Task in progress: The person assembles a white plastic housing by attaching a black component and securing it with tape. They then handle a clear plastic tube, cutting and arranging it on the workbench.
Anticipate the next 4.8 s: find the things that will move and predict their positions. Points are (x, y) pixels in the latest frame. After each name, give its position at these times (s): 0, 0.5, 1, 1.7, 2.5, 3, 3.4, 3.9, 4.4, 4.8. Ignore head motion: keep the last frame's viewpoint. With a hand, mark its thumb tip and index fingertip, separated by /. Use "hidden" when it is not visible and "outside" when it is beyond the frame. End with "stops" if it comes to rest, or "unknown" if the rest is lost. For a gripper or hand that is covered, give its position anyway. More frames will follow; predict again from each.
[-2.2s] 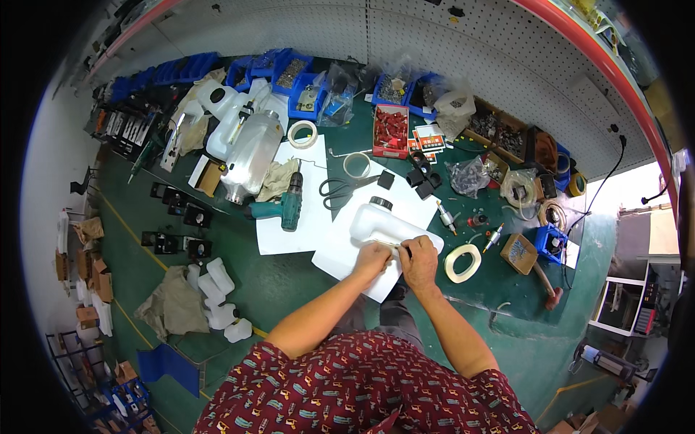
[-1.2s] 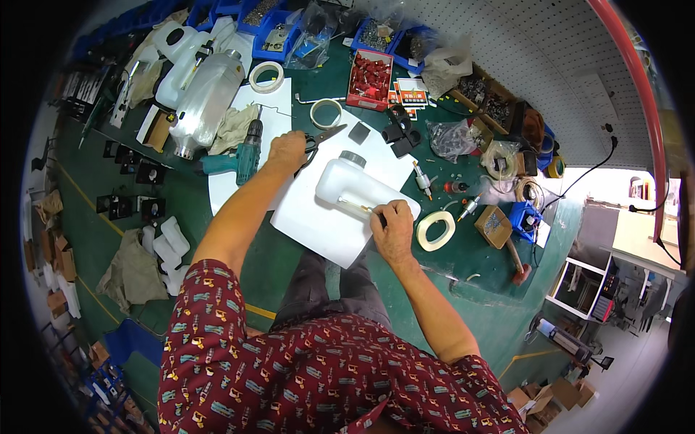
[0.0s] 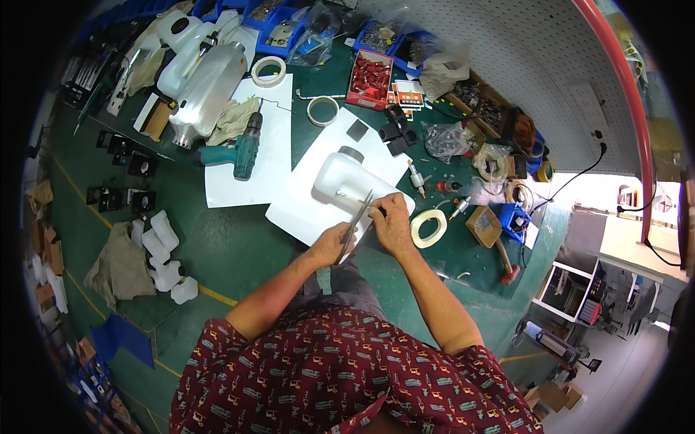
black-handled scissors: (353, 228) (351, 227) (276, 179) (275, 165) stops
small pump with black mount: (382, 212) (382, 211) (383, 214) (432, 234) (460, 247) stops
small dark and red bottle with nozzle: (448, 187) (448, 187) (448, 187) (448, 187) (448, 190) (400, 216) (390, 215) stops
left hand: (353, 244)/(357, 233) (351, 243)/(352, 237) (278, 196)/(271, 193) (421, 191)/(425, 170) (354, 216)/(356, 221) (347, 195)/(352, 201) stops
right hand: (373, 211)/(374, 208) (372, 210)/(374, 207) (376, 218)/(393, 201) (414, 234)/(432, 229) (431, 192)/(450, 181) (393, 228)/(400, 210) (385, 225)/(389, 209) (386, 222)/(390, 207) (385, 222)/(389, 208) (384, 223)/(386, 214)

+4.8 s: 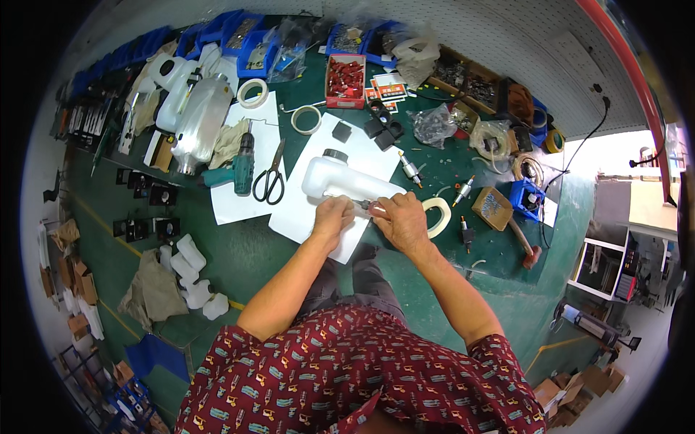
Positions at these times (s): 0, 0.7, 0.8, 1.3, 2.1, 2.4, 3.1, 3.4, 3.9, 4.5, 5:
small pump with black mount: (467, 234) (467, 234) (467, 234) (464, 231) (375, 210) (375, 211) (371, 209) stops
small dark and red bottle with nozzle: (374, 207) (442, 167) stops
right hand: (376, 217)/(377, 209) (429, 172)/(441, 162) (437, 181)/(449, 168) (451, 232)/(465, 225) (369, 222)/(375, 203) (369, 222)/(375, 203) (367, 218)/(372, 199) (365, 219)/(369, 201) stops

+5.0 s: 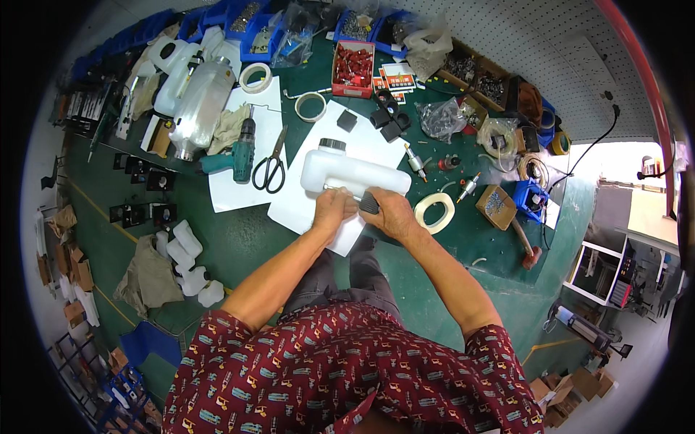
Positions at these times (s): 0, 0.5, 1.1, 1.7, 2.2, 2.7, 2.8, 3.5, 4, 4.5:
white plastic tank with black cap: (354, 177) (357, 173) (358, 171) (356, 172) (362, 166) (365, 153) (364, 160) (357, 172) stops
small pump with black mount: (369, 203) (376, 196) (376, 188) (370, 189) (373, 181) (376, 162) (375, 171) (378, 189) stops
cream-colored tape roll: (434, 213) (434, 213) (434, 213) (434, 213) (434, 213) (434, 213) (434, 213) (437, 212) (448, 225) (445, 227)
left hand: (345, 188)/(352, 196) (345, 179)/(353, 193) (365, 187)/(364, 201) (367, 205)/(356, 205) (356, 199)/(381, 151) (355, 181)/(380, 131) (353, 186)/(378, 139) (362, 206)/(377, 169) (441, 245)/(441, 236) (426, 255)/(429, 233)
right hand: (366, 214)/(370, 195) (376, 205)/(383, 182) (381, 202)/(398, 164) (411, 236)/(420, 223) (381, 194)/(394, 174) (384, 172)/(388, 163) (384, 183)/(387, 170) (417, 230)/(425, 221) (424, 258)/(433, 246) (463, 239)/(468, 222)

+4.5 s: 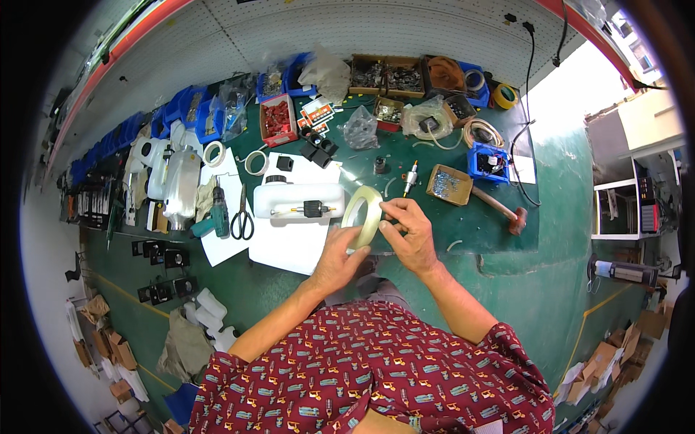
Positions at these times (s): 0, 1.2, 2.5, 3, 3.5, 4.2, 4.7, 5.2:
white plastic tank with black cap: (299, 201) (299, 201) (297, 204) (294, 203) (298, 195) (298, 194) (274, 225) (296, 234)
small pump with black mount: (313, 208) (313, 208) (317, 210) (317, 209) (316, 196) (317, 183) (307, 224) (321, 241)
cream-colored tape roll: (362, 218) (312, 268) (325, 270) (330, 254) (324, 250) (315, 252) (306, 204) (299, 152)
left hand: (365, 250)/(363, 230) (313, 250)/(321, 268) (326, 243)/(333, 259) (330, 221)/(336, 234) (326, 215)/(333, 233) (317, 224)/(328, 239) (291, 214)/(310, 205) (295, 136)/(304, 140)
right hand: (387, 224)/(384, 206) (318, 175)/(320, 164) (330, 219)/(314, 185) (325, 221)/(314, 183) (325, 208)/(316, 170) (323, 197)/(319, 165) (328, 238)/(287, 188) (334, 247)/(312, 214)

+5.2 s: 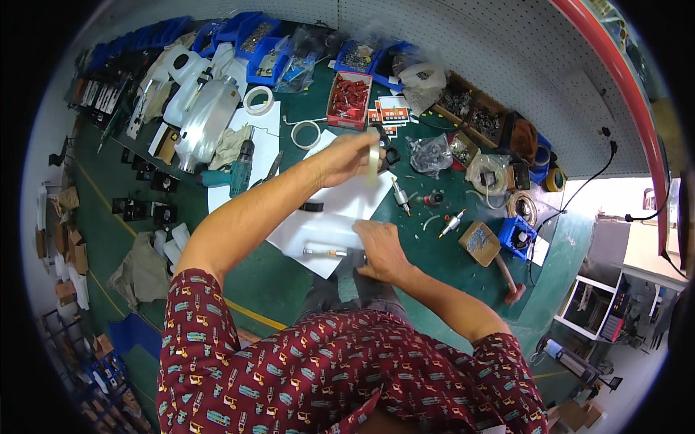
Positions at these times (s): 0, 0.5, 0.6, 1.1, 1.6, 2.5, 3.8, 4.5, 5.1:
black-handled scissors: (274, 167) (274, 167) (274, 167) (274, 167) (274, 167) (270, 184) (305, 242) (333, 241) (326, 246)
white plastic tank with black cap: (327, 235) (337, 219) (335, 216) (329, 212) (330, 215) (342, 223) stops
small pump with black mount: (356, 257) (355, 235) (357, 233) (353, 230) (353, 233) (357, 237) stops
cream-colored tape roll: (374, 158) (371, 187) (370, 202) (366, 259) (338, 280) (354, 273) (353, 267) (356, 271) (416, 267)
left hand: (377, 138)/(382, 145) (372, 173)/(378, 179) (371, 187)/(378, 192) (365, 262)/(371, 251) (336, 291)/(340, 283) (271, 207)/(266, 200) (288, 252)/(287, 250) (314, 247)/(311, 244) (313, 254)/(308, 248)
right hand: (362, 264)/(357, 226) (357, 241)/(364, 205) (357, 240)/(367, 204) (357, 245)/(365, 199) (356, 244)/(362, 204) (354, 262)/(348, 262) (354, 262)/(347, 265) (356, 265)/(352, 266) (406, 261)/(417, 254)

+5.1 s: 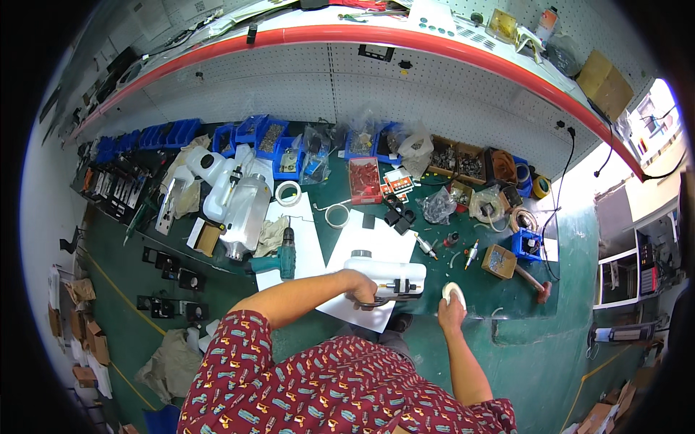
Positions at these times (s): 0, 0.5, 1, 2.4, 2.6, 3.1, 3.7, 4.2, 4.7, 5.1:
black-handled scissors: (377, 301) (311, 320) (311, 262) (312, 257) (312, 257) (312, 257) (312, 257) (312, 257) hidden hidden
clear plastic bag: (488, 206) (488, 206) (488, 206) (510, 174) (511, 191) (517, 252) (486, 326) (527, 346) (545, 349) hidden
coil of clear plastic tube: (488, 207) (488, 207) (488, 207) (508, 174) (510, 192) (511, 255) (486, 327) (522, 351) (546, 387) (548, 372)
left hand: (365, 311)/(360, 309) (302, 333)/(299, 331) (308, 278)/(303, 275) (440, 225)/(433, 203) (475, 193)/(467, 184) (485, 247)/(483, 240) (474, 295)/(478, 304) (525, 306)/(511, 316) (530, 361)/(525, 355) (554, 357)/(548, 360)
right hand: (444, 298)/(450, 291) (395, 293)/(406, 264) (393, 294)/(400, 264) (518, 186)/(511, 181) (523, 197)/(516, 190) (549, 248)/(546, 240) (490, 330)/(500, 309) (526, 361)/(531, 348) (544, 394)/(551, 387) (545, 377)/(543, 373)

